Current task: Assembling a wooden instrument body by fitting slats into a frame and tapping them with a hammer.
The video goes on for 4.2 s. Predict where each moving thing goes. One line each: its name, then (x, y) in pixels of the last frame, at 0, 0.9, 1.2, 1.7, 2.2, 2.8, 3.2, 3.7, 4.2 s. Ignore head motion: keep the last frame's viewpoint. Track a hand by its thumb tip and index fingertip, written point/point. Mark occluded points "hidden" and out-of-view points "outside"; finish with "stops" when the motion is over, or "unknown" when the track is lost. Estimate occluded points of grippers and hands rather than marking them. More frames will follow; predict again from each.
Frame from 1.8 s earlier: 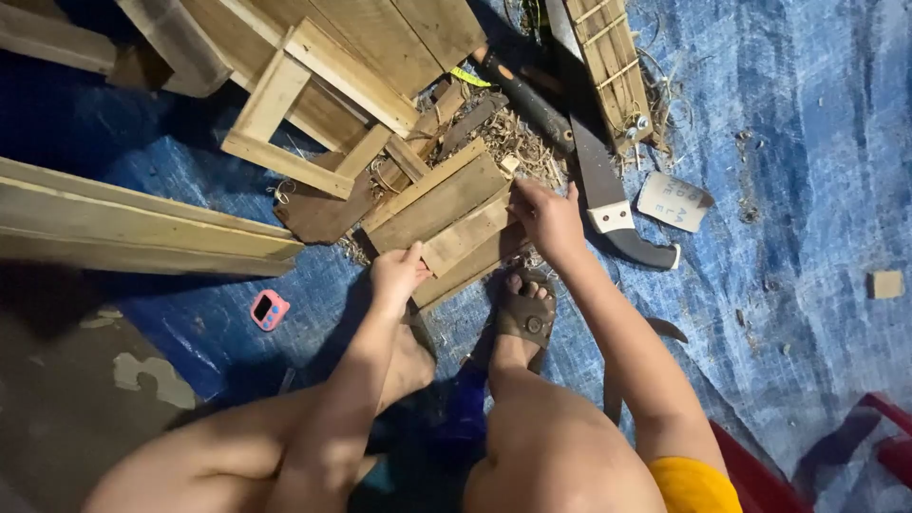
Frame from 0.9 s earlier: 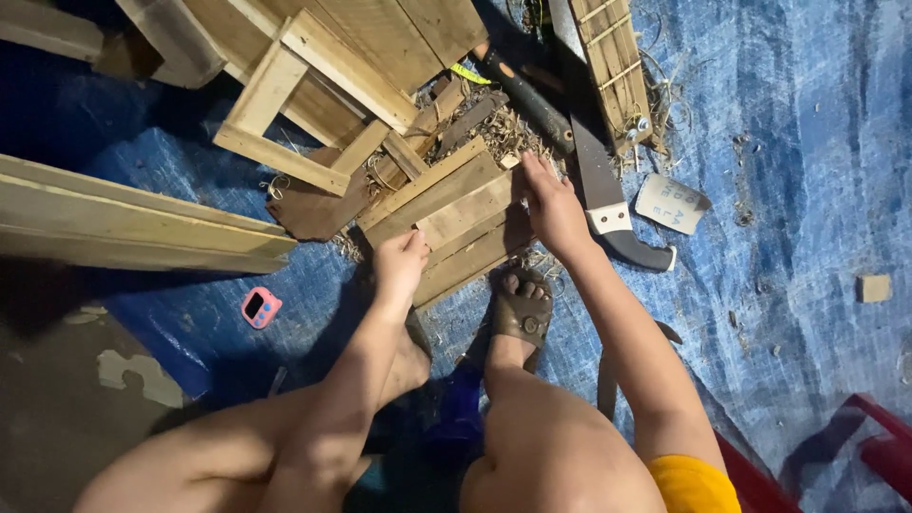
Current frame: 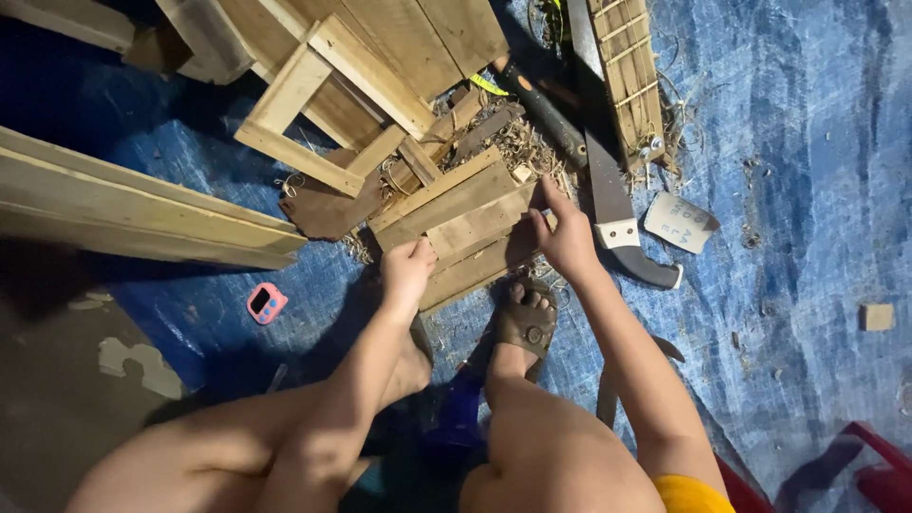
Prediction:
pale wooden slat: (477, 225) (480, 220) (481, 222) (482, 223) (481, 222) (486, 224) (378, 195) (350, 204) (349, 204)
tan wooden slat: hidden hidden hidden hidden hidden (522, 211) (506, 223) (504, 231) (480, 233)
left hand: (428, 240)/(425, 241) (420, 227)/(420, 234) (432, 238)/(428, 239) (430, 231)/(428, 239) (428, 230)/(425, 237) (464, 240)/(469, 204) (349, 241)/(337, 229) (344, 243)/(334, 230) (316, 149)/(295, 139)
right hand: (530, 215)/(543, 173) (535, 219)/(550, 179) (533, 215)/(548, 176) (532, 217)/(551, 179) (533, 214)/(551, 176) (544, 208)/(560, 182) (551, 203)/(568, 193) (551, 215)/(572, 191) (525, 258)/(537, 219)

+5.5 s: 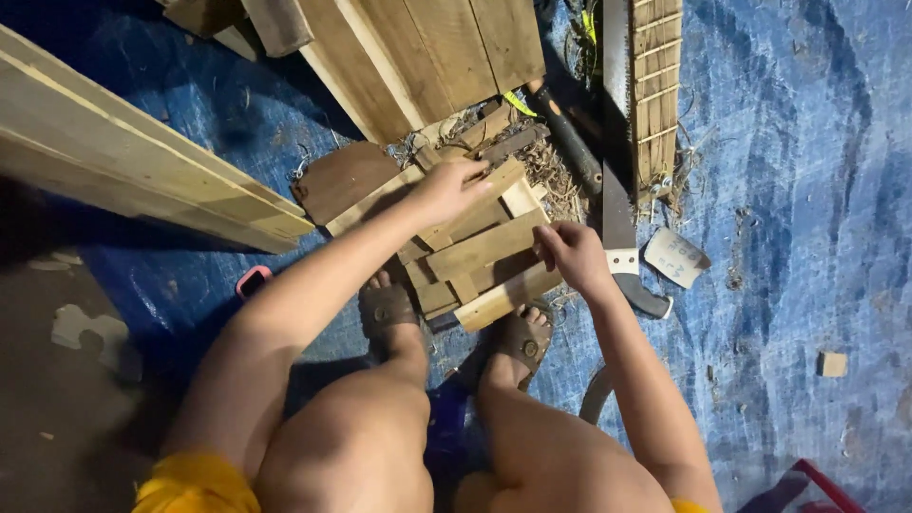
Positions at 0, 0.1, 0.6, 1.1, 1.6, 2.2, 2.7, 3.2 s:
tan wooden slat: (487, 245) (489, 238) (478, 194) (468, 182) (466, 176) (444, 186) (436, 188) (423, 199)
left hand: (491, 184)/(492, 162) (470, 181)/(467, 165) (432, 276)/(443, 261) (432, 280)/(445, 259) (430, 277)/(441, 258) (428, 274)/(439, 253) (428, 274)/(439, 250) (437, 267)/(439, 256)
right hand: (536, 228)/(533, 250) (534, 224)/(531, 244) (526, 195)/(529, 207) (524, 192)/(533, 194) (518, 188)/(526, 188) (521, 185)/(531, 187) (523, 184)/(531, 183) (562, 192)/(561, 196)

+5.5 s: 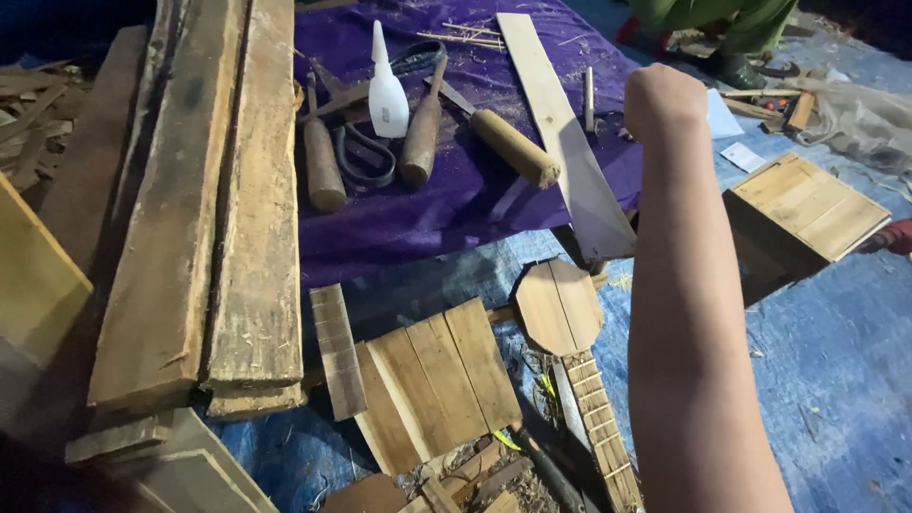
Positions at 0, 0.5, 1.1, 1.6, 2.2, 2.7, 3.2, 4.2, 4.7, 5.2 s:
small metal nails: hidden hidden (636, 362) outside (549, 512) outside outside hidden hidden hidden
right hand: (647, 107)/(648, 109) (639, 105)/(641, 99) (650, 367)/(644, 374) outside outside outside outside outside outside outside/(577, 509)

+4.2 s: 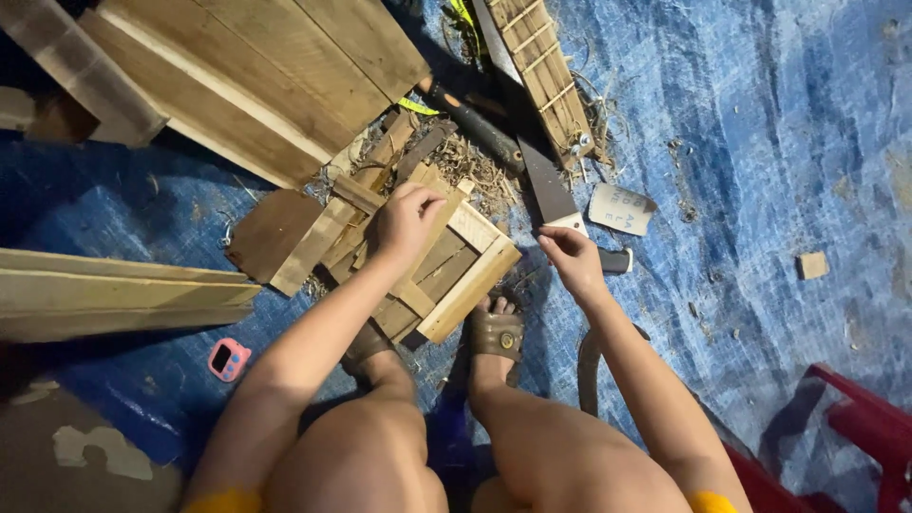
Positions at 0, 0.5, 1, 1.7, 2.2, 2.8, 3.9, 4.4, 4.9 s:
hammer with orange and black handle: (445, 100) (445, 100) (445, 100) (441, 105) (441, 104) hidden (403, 71) stops
large wooden plank panel: (264, 68) (264, 68) (264, 68) (264, 68) (264, 68) (243, 22) (191, 111) stops
right hand: (539, 238)/(542, 230) (549, 241)/(551, 232) (514, 201)/(516, 190) (477, 157)/(495, 141) (487, 156)/(496, 137) (366, 82)/(395, 11) (437, 99)/(440, 88) (432, 92)/(440, 87) (433, 102)/(447, 98)

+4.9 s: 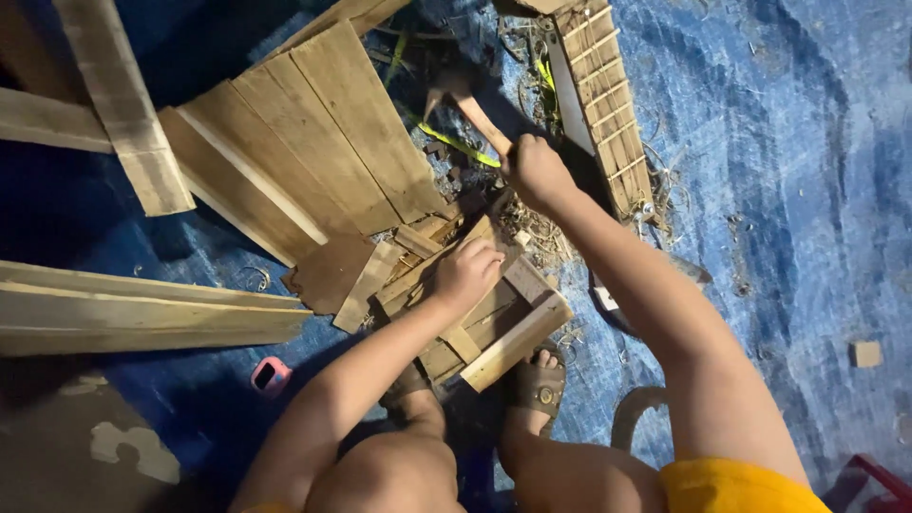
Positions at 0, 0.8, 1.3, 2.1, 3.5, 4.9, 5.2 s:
hammer with orange and black handle: (494, 137) (539, 177) (575, 329) (562, 335) (553, 327) stops
right hand: (509, 159)/(521, 156) (534, 210)/(541, 211) (575, 352)/(580, 336) (567, 355)/(569, 340) (559, 348)/(564, 332) stops

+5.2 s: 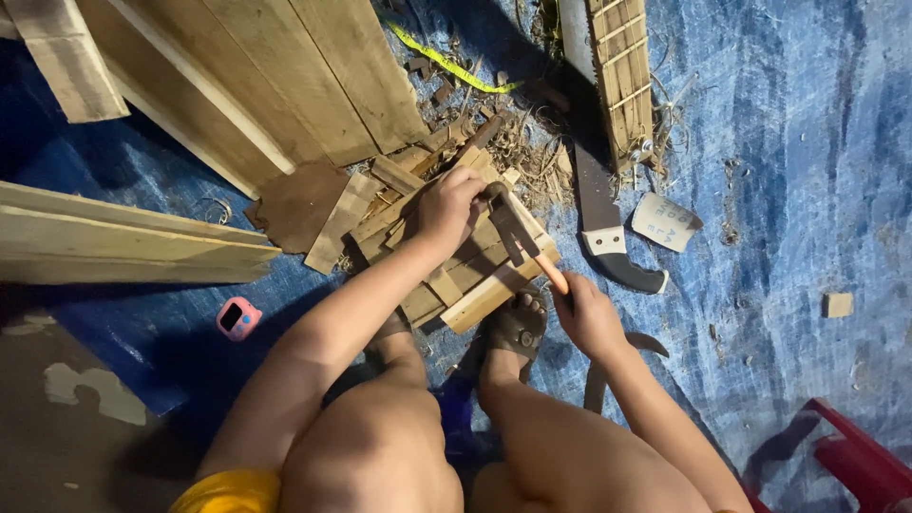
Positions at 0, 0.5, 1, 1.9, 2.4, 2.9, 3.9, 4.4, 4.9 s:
hammer with orange and black handle: (550, 271) (552, 274) (551, 274) (565, 276) (565, 279) (576, 274) (562, 272) (553, 271) (548, 271)
left hand: (486, 199)/(483, 193) (485, 198)/(483, 191) (485, 198)/(483, 189) (490, 209)/(480, 184) (464, 232)/(465, 216) (490, 191)/(487, 188) (462, 228)/(464, 213) (455, 248)/(456, 240) (456, 247)/(454, 239)

